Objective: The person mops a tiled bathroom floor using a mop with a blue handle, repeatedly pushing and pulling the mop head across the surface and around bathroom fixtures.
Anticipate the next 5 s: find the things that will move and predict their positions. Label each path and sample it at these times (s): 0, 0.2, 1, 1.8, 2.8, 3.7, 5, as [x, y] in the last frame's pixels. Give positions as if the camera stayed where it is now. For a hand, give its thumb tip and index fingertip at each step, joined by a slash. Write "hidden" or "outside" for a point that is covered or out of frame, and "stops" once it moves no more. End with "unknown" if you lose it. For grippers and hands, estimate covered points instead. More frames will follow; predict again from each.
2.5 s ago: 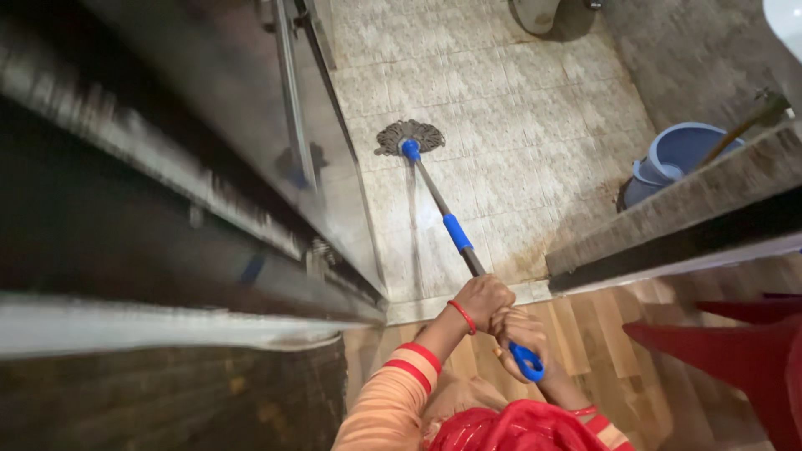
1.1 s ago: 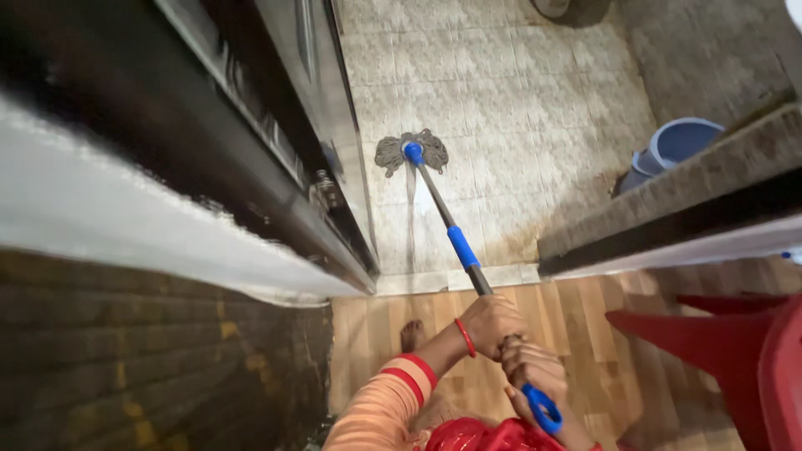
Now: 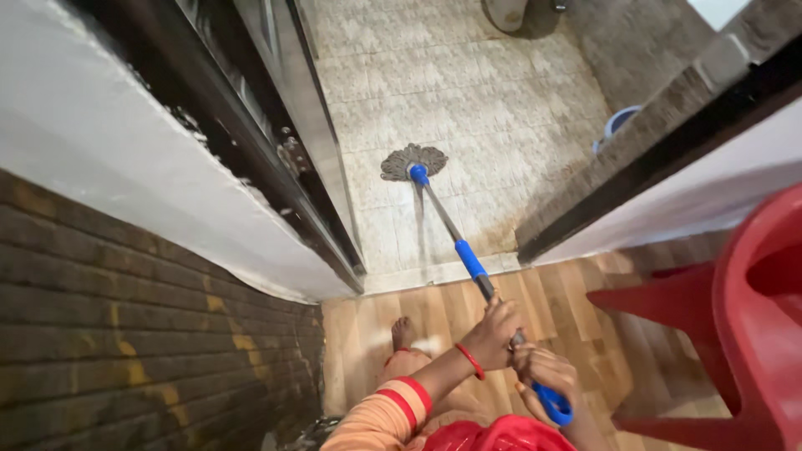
mop with blue handle: [470, 259] [489, 293] [445, 171] [428, 169] [446, 159] [455, 112] [478, 121]
left hand: [526, 346]/[521, 332] [547, 383]/[547, 368] [487, 254]/[485, 240] [450, 246]/[450, 236] [470, 244]/[469, 237] [466, 189]/[464, 185] [495, 201]/[494, 197]
right hand: [519, 382]/[526, 382] [552, 429]/[560, 433] [467, 257]/[475, 260] [429, 258]/[434, 256] [444, 247]/[452, 245] [445, 186]/[453, 180] [472, 195]/[485, 198]

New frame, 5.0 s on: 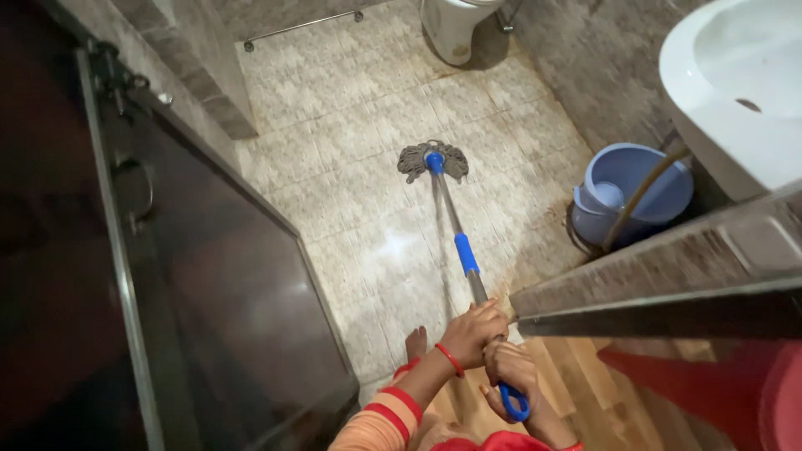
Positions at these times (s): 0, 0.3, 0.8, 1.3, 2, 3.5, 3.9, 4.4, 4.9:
mop with blue handle: [466, 253] [448, 187] [458, 202] [495, 325] [482, 234] [531, 308] [527, 281] [513, 174] [523, 185]
left hand: [502, 340]/[501, 335] [474, 270]/[473, 265] [482, 281]/[483, 276] [520, 404]/[522, 393] [493, 319]/[497, 312] [544, 392]/[544, 380] [531, 376]/[537, 365] [507, 261]/[514, 253] [507, 263]/[509, 259]
right hand: [482, 381]/[497, 382] [450, 288]/[463, 287] [461, 308]/[474, 305] outside [471, 348]/[488, 350] [538, 446]/[549, 449] [522, 413]/[535, 418] [492, 262]/[505, 264] [487, 277]/[501, 276]

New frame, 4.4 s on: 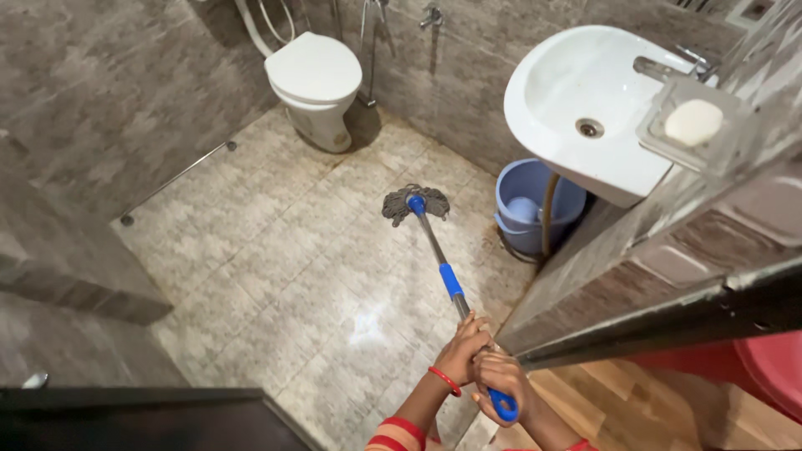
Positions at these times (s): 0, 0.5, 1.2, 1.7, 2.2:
mop with blue handle: [450, 279] [465, 282] [566, 434] [511, 327] [471, 249]
left hand: [487, 356]/[489, 346] [489, 357]/[488, 352] outside [555, 419]/[544, 409] [502, 331]/[495, 322]
right hand: [477, 393]/[489, 390] [479, 401]/[491, 396] outside outside [482, 360]/[496, 355]

